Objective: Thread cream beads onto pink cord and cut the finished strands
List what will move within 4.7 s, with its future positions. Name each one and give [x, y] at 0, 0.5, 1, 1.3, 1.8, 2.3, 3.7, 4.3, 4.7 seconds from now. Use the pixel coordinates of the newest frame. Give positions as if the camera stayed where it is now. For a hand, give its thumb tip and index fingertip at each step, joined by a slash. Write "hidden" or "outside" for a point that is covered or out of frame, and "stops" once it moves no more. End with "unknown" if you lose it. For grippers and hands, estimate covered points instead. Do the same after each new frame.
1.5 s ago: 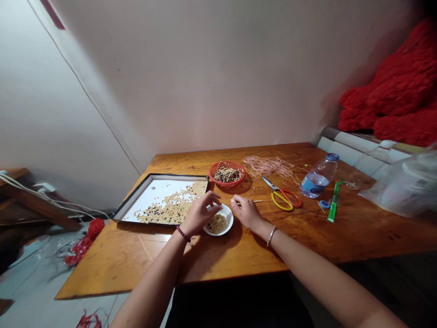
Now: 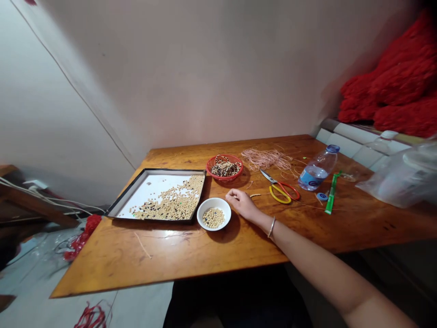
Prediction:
right hand: [226, 197]/[227, 202] [225, 199]/[228, 203] [223, 204]/[226, 207] [223, 205]/[225, 208] [222, 207]/[223, 210] [223, 204]/[226, 208] [223, 206]/[226, 210] [222, 206]/[222, 207] [221, 207]/[219, 207]

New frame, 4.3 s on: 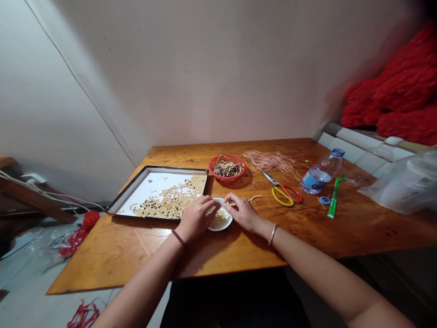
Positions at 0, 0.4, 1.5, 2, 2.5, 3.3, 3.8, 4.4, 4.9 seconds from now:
pink cord strung with cream beads: [251, 199] [251, 198] [256, 195] [256, 196] [259, 196] stops
left hand: [218, 207]/[219, 207] [216, 206]/[218, 202] [219, 212]/[217, 213] [219, 210]/[219, 209] [221, 203]/[218, 196] [224, 202]/[220, 194] [224, 203]/[220, 195] [224, 203]/[221, 195] [222, 202]/[222, 199]
right hand: [224, 206]/[224, 206] [223, 206]/[221, 206] [232, 195]/[231, 200] [230, 196]/[232, 201] [233, 197]/[234, 203] stops

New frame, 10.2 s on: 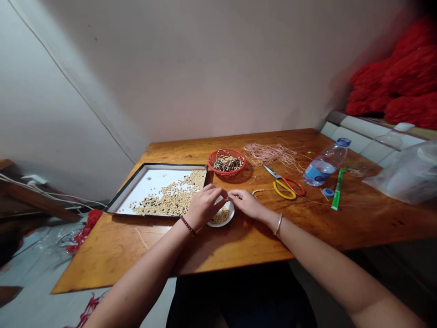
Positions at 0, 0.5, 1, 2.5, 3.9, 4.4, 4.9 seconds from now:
scissors with red and yellow handles: [283, 182] [283, 182] [283, 182] [76, 289] hidden hidden hidden
left hand: [228, 200]/[224, 198] [221, 214]/[218, 207] [255, 187]/[252, 183] [143, 247]/[156, 262] outside outside outside
right hand: [226, 194]/[225, 203] [232, 187]/[231, 192] [231, 194]/[229, 197] [230, 199]/[233, 205] [229, 201]/[233, 206] [230, 200]/[233, 204] [233, 196]/[234, 201]

